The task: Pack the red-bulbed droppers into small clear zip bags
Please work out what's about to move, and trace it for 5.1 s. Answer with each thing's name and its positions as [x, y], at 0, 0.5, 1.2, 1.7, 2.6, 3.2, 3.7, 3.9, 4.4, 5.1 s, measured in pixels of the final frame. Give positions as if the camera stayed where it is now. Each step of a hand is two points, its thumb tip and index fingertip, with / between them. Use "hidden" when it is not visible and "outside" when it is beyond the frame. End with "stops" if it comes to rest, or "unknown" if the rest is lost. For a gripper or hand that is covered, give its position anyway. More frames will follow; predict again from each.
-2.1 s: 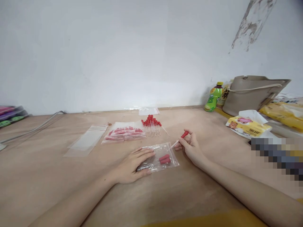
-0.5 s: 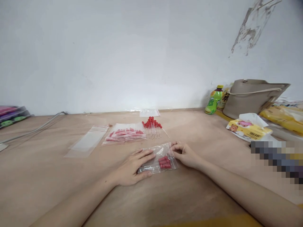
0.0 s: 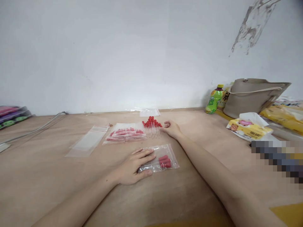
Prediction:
red-bulbed dropper: [163, 129] [181, 138] [171, 148] [160, 156] [157, 157] [157, 157] [157, 157] [157, 157] hidden hidden
red-bulbed dropper: hidden hidden hidden hidden [159, 128] [166, 128] [183, 139] [182, 140] [170, 145] [165, 149]
right hand: [161, 129]/[165, 124] [178, 132]/[180, 126] [176, 143]/[177, 140] [169, 151]/[167, 151] [161, 127]/[164, 127] [167, 129]/[167, 124] [180, 137]/[187, 126] [179, 138]/[186, 130] [175, 141]/[177, 140] [171, 146]/[170, 147]

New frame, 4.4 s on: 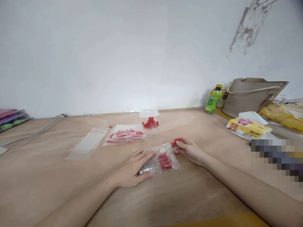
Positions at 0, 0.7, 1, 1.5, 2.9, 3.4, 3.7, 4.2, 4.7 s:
clear zip bag: [159, 159] [158, 160] [158, 160] [158, 159] [142, 127] [127, 131] [127, 131] hidden hidden
clear zip bag: hidden hidden hidden hidden hidden hidden [90, 139] [119, 126] [162, 164]
red-bulbed dropper: [170, 146] [166, 150] [161, 154] hidden hidden hidden hidden hidden hidden
left hand: [153, 174]/[157, 152] [152, 174]/[157, 152] [152, 174]/[157, 152] [153, 174]/[157, 152] [124, 140]/[125, 131] [98, 137]/[99, 129] [92, 141]/[88, 138] [115, 140]/[118, 132] [148, 165]/[152, 155]
right hand: [175, 141]/[177, 140] [171, 147]/[171, 147] [167, 152]/[164, 152] [164, 147]/[162, 149] [153, 126]/[153, 124] [132, 141]/[136, 147] [159, 154]/[162, 157] [168, 142]/[168, 143] [159, 128]/[163, 127]

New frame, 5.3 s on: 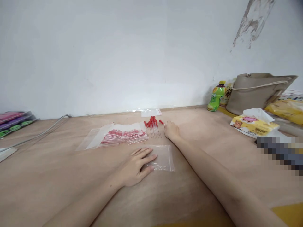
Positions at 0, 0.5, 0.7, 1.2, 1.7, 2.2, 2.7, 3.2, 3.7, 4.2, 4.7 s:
clear zip bag: [157, 158] [151, 151] [151, 151] [151, 151] [151, 151] [152, 151] [154, 151] [158, 155] [157, 152] [158, 153] [160, 154]
red-bulbed dropper: [164, 125] [179, 138] [177, 137] [174, 140] [166, 148] [162, 153] [163, 152] [162, 156] [163, 156] [160, 156] [161, 161]
left hand: [152, 168]/[158, 155] [151, 163]/[153, 152] [151, 163]/[153, 152] [151, 163]/[154, 152] [151, 163]/[154, 148] unknown
right hand: [165, 125]/[167, 123] [174, 138]/[187, 126] [173, 137]/[184, 127] [171, 139]/[179, 128] [173, 147]/[173, 144] [169, 156]/[167, 154] [169, 153]/[167, 150] [170, 152]/[171, 152] [169, 147]/[174, 149] [169, 150]/[174, 152] [170, 139]/[172, 138]

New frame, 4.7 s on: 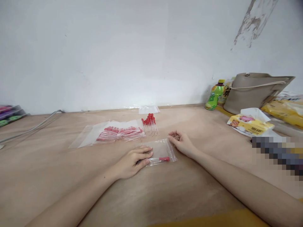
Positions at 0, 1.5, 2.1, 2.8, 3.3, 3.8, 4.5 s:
red-bulbed dropper: hidden [174, 133] [179, 137] [170, 141] [160, 152] [157, 155] [157, 155]
right hand: [168, 137]/[169, 136] [174, 135]/[175, 132] [175, 134]/[177, 125] [176, 136]/[176, 134] [171, 153]/[168, 150] [170, 147]/[169, 148] [161, 126]/[165, 122]

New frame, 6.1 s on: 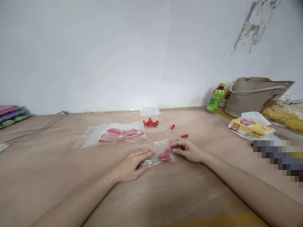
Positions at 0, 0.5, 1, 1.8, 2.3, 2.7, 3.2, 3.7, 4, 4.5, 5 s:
red-bulbed dropper: [164, 152] [157, 153] [157, 154] hidden hidden hidden hidden hidden hidden hidden hidden
red-bulbed dropper: [179, 137] [179, 137] [183, 140] [171, 147] [165, 148] [158, 150] [155, 151] hidden hidden hidden hidden
red-bulbed dropper: [169, 131] [169, 131] [169, 131] [169, 131] [169, 131] [169, 131] [178, 136] [189, 136] [182, 141] [167, 144] [163, 148]
right hand: [173, 151]/[169, 149] [170, 148]/[168, 150] [187, 142]/[189, 142] [176, 146]/[175, 145] [170, 145]/[171, 139] [167, 147]/[165, 140] [180, 137]/[179, 135] [192, 137]/[191, 138] [184, 141]/[183, 141] [173, 145]/[169, 142] [171, 147]/[168, 147]

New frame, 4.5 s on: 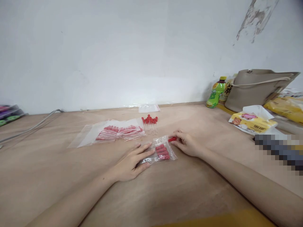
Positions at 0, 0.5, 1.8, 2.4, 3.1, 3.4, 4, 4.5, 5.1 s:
clear zip bag: [158, 150] [157, 152] [158, 154] [179, 128] [169, 123] [171, 121] stops
clear zip bag: hidden hidden hidden hidden [70, 119] [133, 136] [157, 162] stops
red-bulbed dropper: [167, 141] [162, 146] hidden hidden hidden hidden hidden hidden hidden
red-bulbed dropper: hidden hidden hidden hidden hidden hidden [157, 123] [159, 122] [176, 140]
left hand: [148, 164]/[156, 150] [149, 165]/[157, 152] [148, 164]/[156, 153] [90, 131]/[88, 127] [75, 128]/[75, 125] [126, 140]/[131, 136] [147, 164]/[157, 158] [149, 168]/[157, 157] [148, 168]/[155, 151]
right hand: [173, 142]/[169, 139] [170, 144]/[167, 143] [173, 155]/[160, 155] [187, 134]/[180, 131] [169, 132]/[167, 125] [171, 129]/[170, 127] [158, 120]/[159, 119] [155, 122]/[157, 116] [175, 138]/[179, 131]

